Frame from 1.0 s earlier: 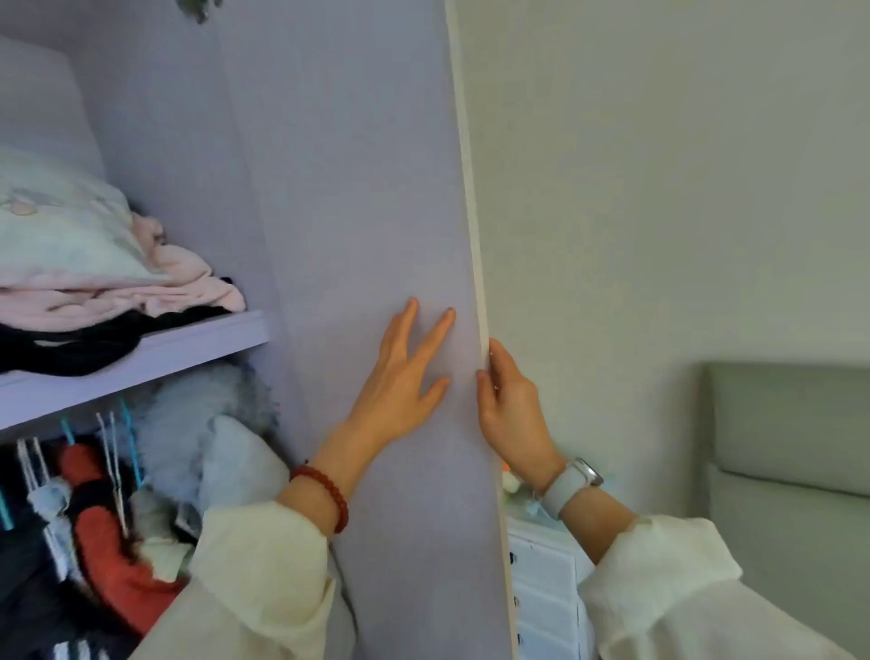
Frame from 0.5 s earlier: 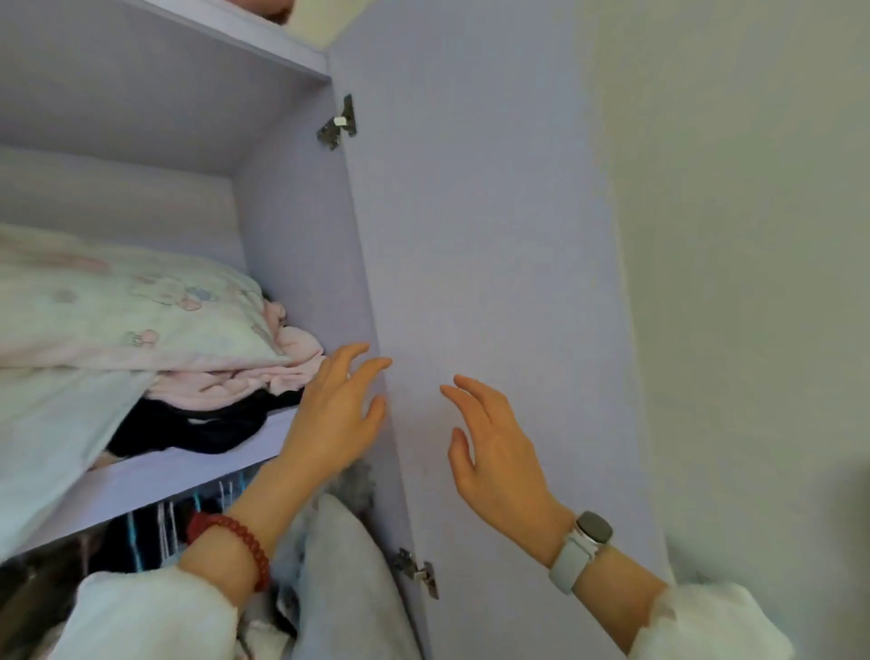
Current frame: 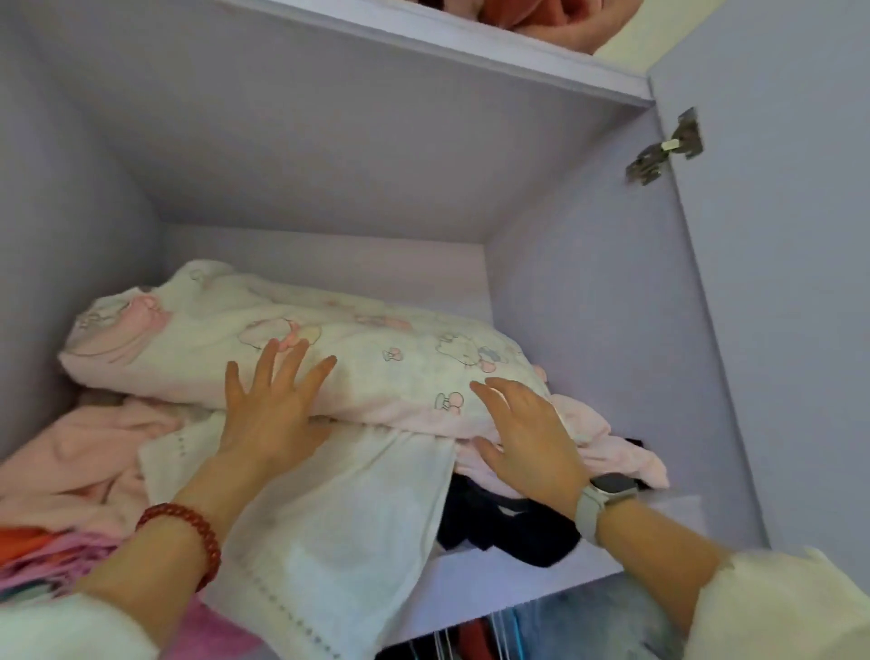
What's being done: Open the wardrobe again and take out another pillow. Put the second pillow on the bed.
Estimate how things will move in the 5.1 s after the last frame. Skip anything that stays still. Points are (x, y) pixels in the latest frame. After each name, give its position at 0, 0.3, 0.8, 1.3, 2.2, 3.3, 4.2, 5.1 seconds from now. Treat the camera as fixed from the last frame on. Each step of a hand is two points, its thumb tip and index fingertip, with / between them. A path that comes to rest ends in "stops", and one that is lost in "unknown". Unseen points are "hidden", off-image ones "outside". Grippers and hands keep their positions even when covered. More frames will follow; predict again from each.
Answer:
white and pink cartoon-print pillow: (319, 354) (332, 354) (385, 278) outside hidden hidden hidden hidden
left hand: (336, 415)/(329, 350) (299, 394)/(307, 336) (299, 233)/(311, 223) (540, 227)/(546, 197) unknown
right hand: (473, 432)/(473, 378) (400, 405)/(411, 342) (501, 235)/(479, 225) outside unknown

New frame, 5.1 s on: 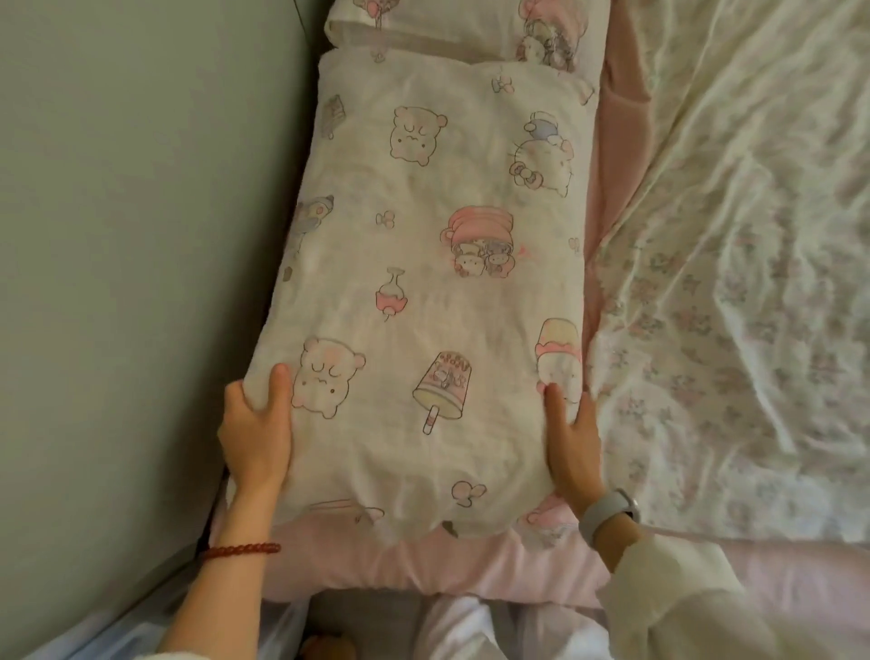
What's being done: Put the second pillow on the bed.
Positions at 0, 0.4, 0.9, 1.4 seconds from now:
white and pink cartoon-print pillow: (435, 297) (435, 333) (442, 322) (451, 329)
left hand: (284, 365)/(269, 381) (323, 328)/(286, 309) (352, 298)/(330, 265) (355, 302)/(327, 292)
right hand: (549, 384)/(549, 372) (535, 349)/(568, 327) (549, 299)/(575, 282) (557, 299)/(575, 291)

